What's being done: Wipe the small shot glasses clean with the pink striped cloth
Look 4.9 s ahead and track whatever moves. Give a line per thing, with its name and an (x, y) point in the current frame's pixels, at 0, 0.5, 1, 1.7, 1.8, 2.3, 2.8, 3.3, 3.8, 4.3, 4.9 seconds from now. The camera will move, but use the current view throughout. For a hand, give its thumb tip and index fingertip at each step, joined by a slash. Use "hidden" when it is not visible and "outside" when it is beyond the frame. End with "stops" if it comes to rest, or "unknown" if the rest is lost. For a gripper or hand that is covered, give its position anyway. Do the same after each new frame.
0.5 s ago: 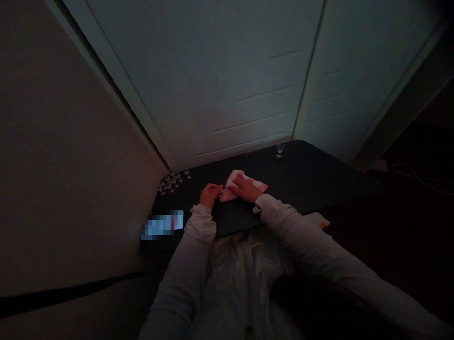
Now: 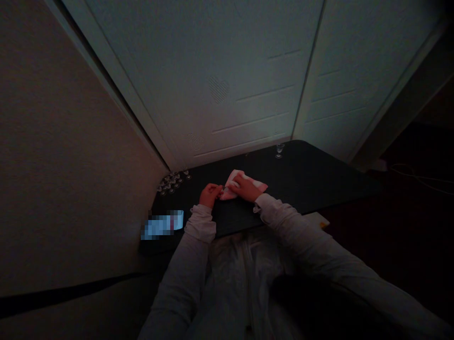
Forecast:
left hand: (222, 186)/(220, 188) (222, 187)/(220, 189) (222, 187)/(221, 188) (222, 187)/(220, 188) (222, 187)/(221, 188) (223, 188)/(220, 187) (222, 187)/(220, 187) (215, 184)/(213, 185) (210, 182)/(212, 183) (214, 182)/(216, 185) (214, 182)/(216, 183)
right hand: (231, 186)/(232, 186) (230, 185)/(229, 185) (231, 184)/(231, 184) (230, 185)/(231, 187) (230, 185)/(232, 185) (230, 185)/(231, 186) (231, 185)/(231, 187) (233, 181)/(232, 184) (232, 182)/(231, 188) (228, 190)/(225, 188) (228, 193)/(226, 193)

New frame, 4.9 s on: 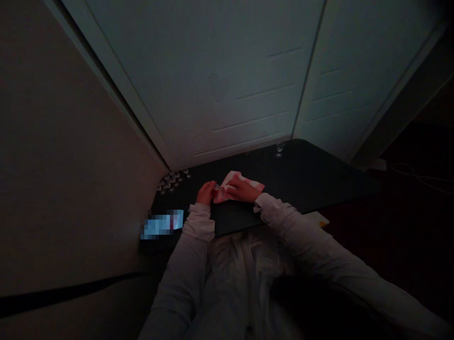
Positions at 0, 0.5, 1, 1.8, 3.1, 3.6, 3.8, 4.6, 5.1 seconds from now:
small stemmed shot glass: (218, 188) (216, 188) (206, 182) (225, 186) (274, 160) (291, 153) (291, 151) (286, 147) (286, 147)
left hand: (214, 181)/(215, 183) (214, 183)/(214, 183) (200, 181)/(198, 183) (227, 192)/(221, 179) (225, 196)/(224, 190) stops

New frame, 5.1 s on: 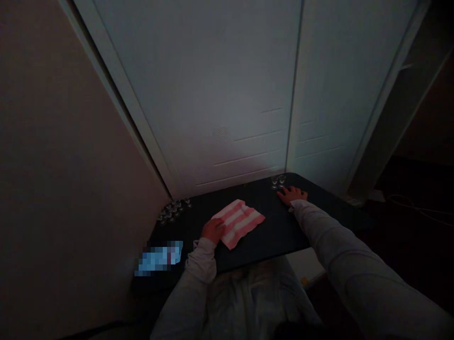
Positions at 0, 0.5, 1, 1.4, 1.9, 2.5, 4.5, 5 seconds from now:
pink striped cloth: (238, 223) (238, 223) (238, 223) (236, 218) (241, 214) (244, 212) (238, 214) (237, 215)
small stemmed shot glass: (188, 203) (188, 203) (188, 203) (188, 203) (188, 203) (193, 204) (222, 215) (220, 216)
left hand: (224, 226)/(225, 221) (225, 227)/(225, 221) (230, 228)/(227, 216) (203, 215)/(196, 208) (203, 208)/(192, 205) (203, 211)/(197, 206) (219, 209)/(218, 209) (220, 210)/(219, 210)
right hand: (278, 192)/(283, 189) (277, 192)/(282, 188) (269, 196)/(266, 191) (230, 220)/(229, 221) (235, 214)/(235, 216) (238, 212)/(238, 213) (228, 216)/(228, 208) (228, 216)/(228, 210)

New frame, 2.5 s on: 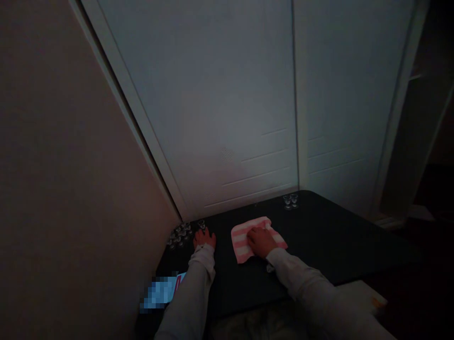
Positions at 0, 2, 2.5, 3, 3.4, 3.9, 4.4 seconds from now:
small stemmed shot glass: (202, 227) (232, 241) stops
left hand: (214, 234)/(207, 228) (229, 234)/(228, 233) stops
right hand: (249, 237)/(250, 238) (239, 241)/(238, 232) (239, 242)/(238, 234) unknown

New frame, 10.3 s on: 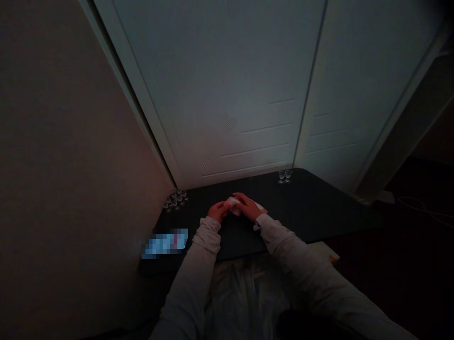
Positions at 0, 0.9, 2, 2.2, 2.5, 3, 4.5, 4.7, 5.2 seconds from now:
left hand: (230, 205)/(230, 204) (229, 205)/(225, 203) (224, 200)/(223, 202) (224, 200)/(224, 202) (219, 200)/(220, 201) (219, 200)/(220, 201) (227, 204)/(227, 203) stops
right hand: (237, 204)/(233, 195) (239, 200)/(234, 199) (240, 206)/(237, 206) (240, 206)/(237, 205) (243, 202)/(239, 201) unknown

